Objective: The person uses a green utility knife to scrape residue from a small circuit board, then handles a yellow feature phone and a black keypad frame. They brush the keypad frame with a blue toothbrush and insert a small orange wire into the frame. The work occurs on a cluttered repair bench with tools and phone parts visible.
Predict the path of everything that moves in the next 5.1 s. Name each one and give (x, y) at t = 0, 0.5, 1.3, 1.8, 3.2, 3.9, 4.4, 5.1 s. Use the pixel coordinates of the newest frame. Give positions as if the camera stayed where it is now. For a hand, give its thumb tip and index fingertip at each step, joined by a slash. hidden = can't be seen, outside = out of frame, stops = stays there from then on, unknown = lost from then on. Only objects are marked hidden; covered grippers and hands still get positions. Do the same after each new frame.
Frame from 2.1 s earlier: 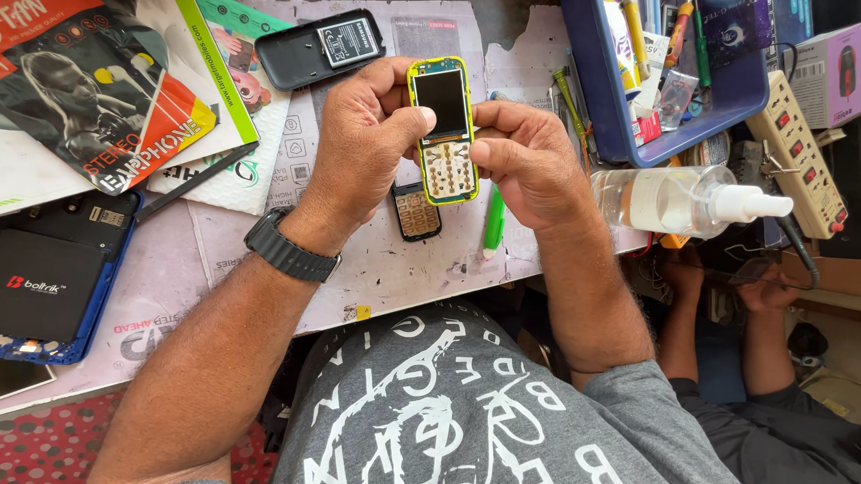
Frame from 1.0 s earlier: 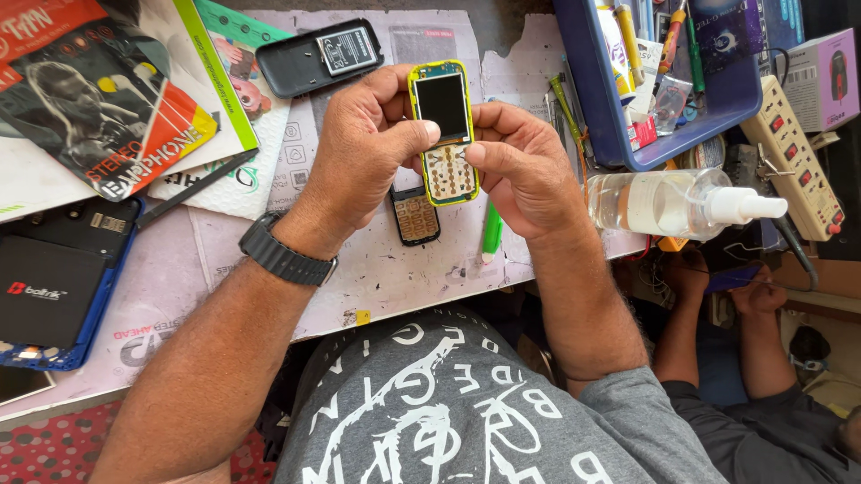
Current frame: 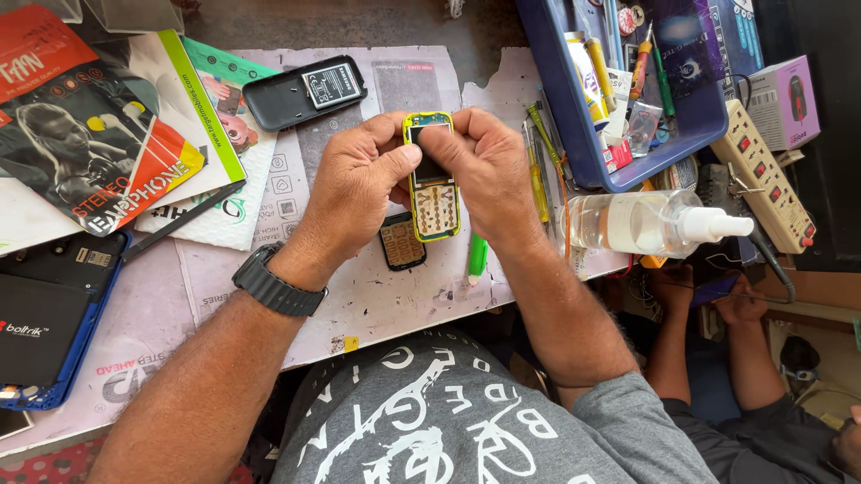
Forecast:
yellow feature phone body: (433, 176) (428, 178) (331, 145) (337, 124) (371, 221) stops
black phone front frame: (400, 231) (400, 231) (400, 231) (429, 205) (376, 165) (387, 191) (385, 171) (399, 161)
beige rubber keypad: (402, 243) (402, 243) (402, 243) (443, 230) (395, 199) (384, 228) (391, 209) (412, 198)
left hand: (413, 150)/(436, 128) (407, 149)/(431, 131) (324, 87)/(326, 89) (352, 104)/(351, 78) (374, 129)/(406, 124) (353, 107)/(429, 151) (352, 111)/(412, 118) (399, 141)/(417, 153)
right hand: (435, 131)/(429, 136) (437, 162)/(430, 144) (399, 236)/(428, 178) (432, 242)/(450, 176) (448, 211)/(465, 177) (496, 193)/(507, 175) (438, 218)/(459, 182) (418, 217)/(442, 158)

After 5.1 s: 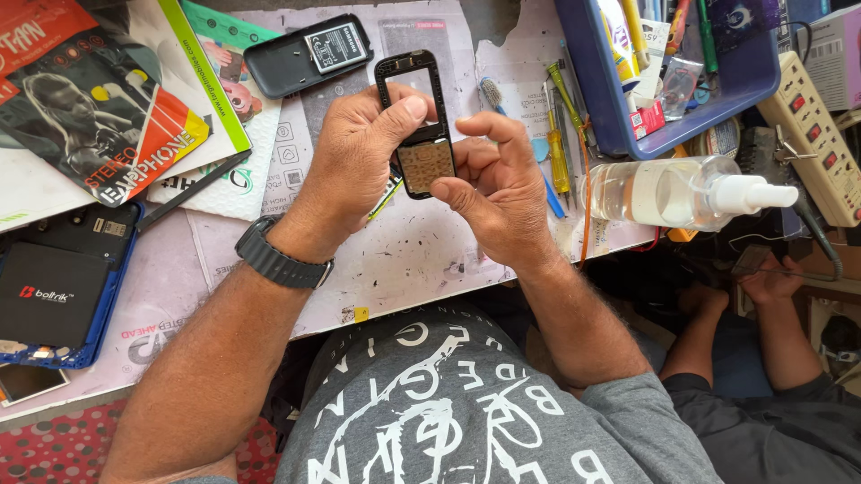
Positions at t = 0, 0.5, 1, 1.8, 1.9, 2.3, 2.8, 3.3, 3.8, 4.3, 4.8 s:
black phone front frame: (416, 125) (419, 121) (413, 116) (412, 122) (404, 119) (396, 116) (375, 114) (358, 102) (343, 96) (327, 97) (350, 140)
beige rubber keypad: (426, 165) (428, 171) (422, 182) (444, 175) (452, 197) (440, 229) (421, 243) stops
blue toothbrush: (527, 155) (527, 155) (527, 155) (527, 155) (527, 155) (527, 155) (527, 155) (498, 148) (529, 145) (397, 170) (419, 245)
left hand: (415, 104)/(434, 117) (424, 105)/(437, 118) (418, 98)/(426, 118) (417, 104)/(428, 123) (410, 96)/(422, 116) (395, 88)/(417, 102) (364, 87)/(399, 90) (328, 45)/(397, 66) (266, 26)/(368, 64) (225, 44)/(336, 67) (235, 101)/(366, 114)
right hand: (434, 186)/(461, 122) (443, 164)/(444, 152) (436, 178)/(442, 171) (469, 185)/(480, 157) (472, 201)/(485, 173) (461, 221)/(456, 199) (515, 163)/(524, 144) (514, 166)/(524, 152) (531, 147)/(547, 138) (431, 187)/(405, 146) (442, 213)/(416, 178)

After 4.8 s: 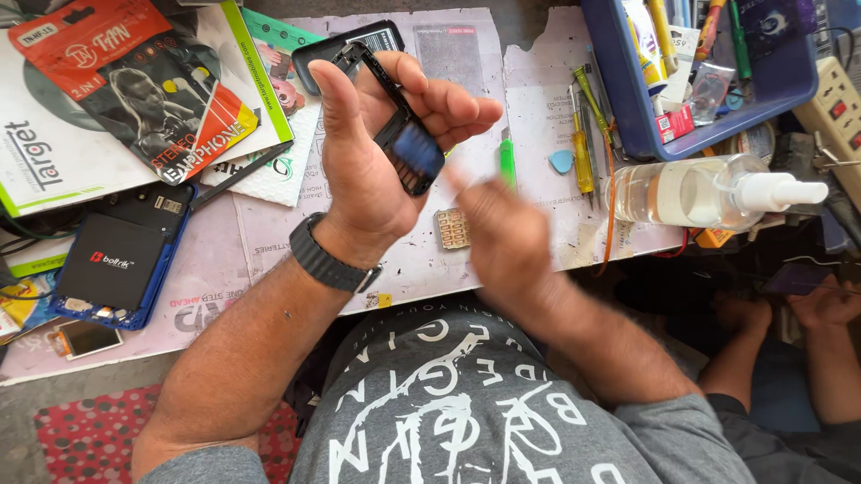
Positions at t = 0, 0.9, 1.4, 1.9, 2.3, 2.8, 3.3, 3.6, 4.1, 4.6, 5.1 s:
yellow feature phone body: (418, 157) (418, 157) (418, 157) (418, 157) (418, 157) (418, 157) (400, 159) (436, 140) stops
black phone front frame: (391, 117) (382, 173) (383, 166) (382, 186) (340, 200) (272, 215) (239, 195) (240, 191) (337, 179) (383, 164) (381, 169)
beige rubber keypad: (453, 229) (453, 229) (453, 229) (453, 229) (453, 229) (453, 229) (453, 229) (447, 230) (534, 125) (555, 131) (555, 131)
blue toothbrush: (444, 172) (470, 240) (448, 262) (464, 255) (488, 249) (485, 241) (412, 144) (451, 225) (564, 126) (455, 243) (458, 241)
green utility knife: (509, 167) (509, 167) (509, 167) (509, 167) (509, 167) (489, 177) (504, 189) (514, 196) stops
left hand: (300, 77)/(407, 96) (289, 124)/(406, 144) (295, 147)/(408, 164) (296, 162)/(408, 171) (248, 202)/(368, 189) (173, 241)/(302, 207) (123, 233)/(257, 188) (130, 222)/(260, 185) (257, 163)/(355, 160) (288, 132)/(399, 156) (273, 138)/(395, 154)
right hand: (472, 196)/(448, 158) (487, 242)/(460, 215) (482, 254)/(453, 229) (477, 255)/(448, 233) (495, 246)/(475, 219) (478, 231)/(471, 195) (421, 136)/(404, 111) (460, 227)/(449, 198) (520, 113)/(543, 87) (468, 251)/(443, 234) (464, 254)/(439, 234)

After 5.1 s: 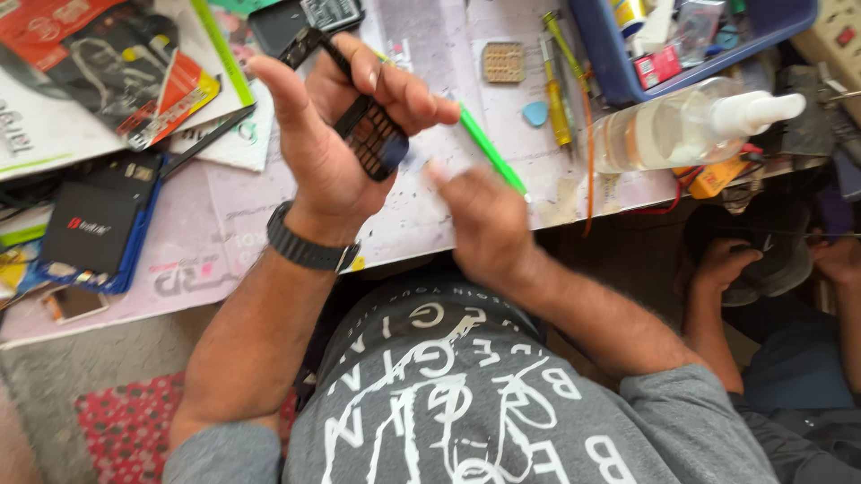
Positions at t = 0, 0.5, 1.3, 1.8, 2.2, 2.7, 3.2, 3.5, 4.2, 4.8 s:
black phone front frame: (347, 105) (360, 110) (362, 127) (349, 125) (352, 123) (383, 125) (354, 115) (351, 106) (336, 105) (338, 109)
blue toothbrush: (417, 161) (425, 144) (417, 137) (429, 144) (411, 158) (413, 112) (416, 156) (421, 145) (390, 175) (375, 166)
left hand: (240, 73)/(362, 93) (265, 80)/(384, 93) (287, 103)/(415, 94) (275, 99)/(396, 92) (284, 93)/(396, 91) (311, 93)/(418, 96) (278, 84)/(396, 96) (256, 75)/(380, 91) (241, 73)/(363, 92) (251, 82)/(362, 97)
right hand: (448, 202)/(418, 178) (449, 182)/(422, 154) (440, 170)/(412, 140) (457, 174)/(430, 144) (442, 177)/(409, 144) (441, 151)/(424, 117) (439, 177)/(420, 144) (437, 184)/(419, 152) (422, 209)/(396, 173) (417, 204)/(389, 166)

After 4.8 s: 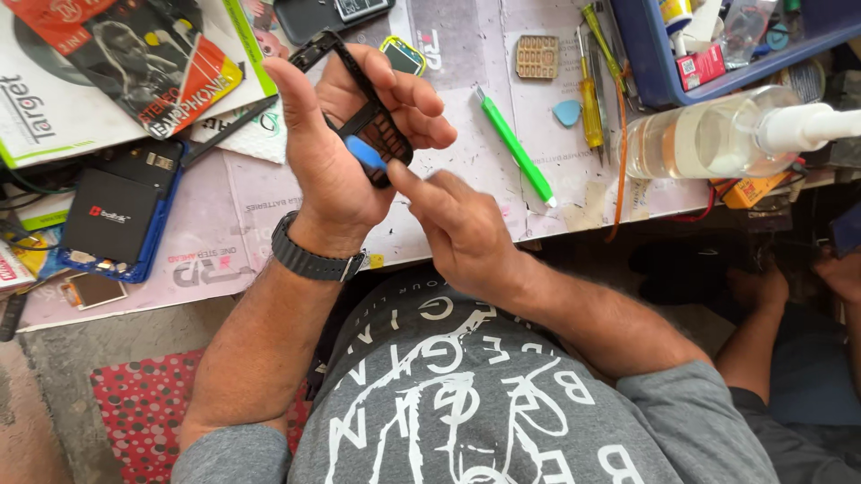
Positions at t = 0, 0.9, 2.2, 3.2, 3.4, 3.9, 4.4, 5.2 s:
black phone front frame: (350, 108) (323, 113) (310, 134) (338, 148) (334, 162) (354, 189) (354, 194) (328, 181)
blue toothbrush: (386, 168) (401, 175) (468, 192) (452, 128) (428, 169) (423, 156) (418, 176) (490, 133)
left hand: (256, 76)/(376, 95) (215, 90)/(356, 99) (172, 125)/(343, 130) (327, 152)/(321, 156) (307, 152)/(315, 130) (301, 153)/(336, 164) (310, 153)/(351, 160) (296, 153)/(320, 124)
right hand: (429, 209)/(402, 171) (444, 210)/(413, 176) (432, 218)/(450, 185) (416, 195)/(409, 189) (395, 213)/(400, 196) (391, 213)/(390, 196) (385, 223)/(388, 212) (488, 165)/(489, 147)

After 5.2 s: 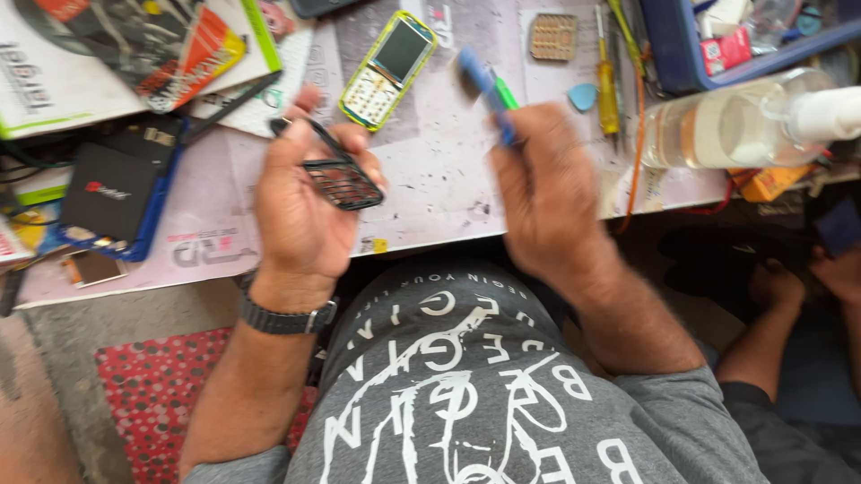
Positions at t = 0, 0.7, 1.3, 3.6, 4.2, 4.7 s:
black phone front frame: (328, 161) (361, 135) (337, 146) (382, 122) (317, 143) (366, 158)
blue toothbrush: (500, 114) (582, 87) stops
thin orange wire: hidden hidden hidden (443, 217) (608, 274) (600, 251)
left hand: (294, 130)/(320, 100) (303, 119)/(366, 106) (263, 161)/(331, 110) (288, 84)/(340, 110) (256, 132)/(309, 125) (324, 158)/(357, 124)
right hand: (497, 149)/(499, 130) (421, 248)/(414, 208) (393, 270)/(395, 208) (521, 228)/(505, 226) (830, 327)/(811, 309) (693, 272)/(677, 258)

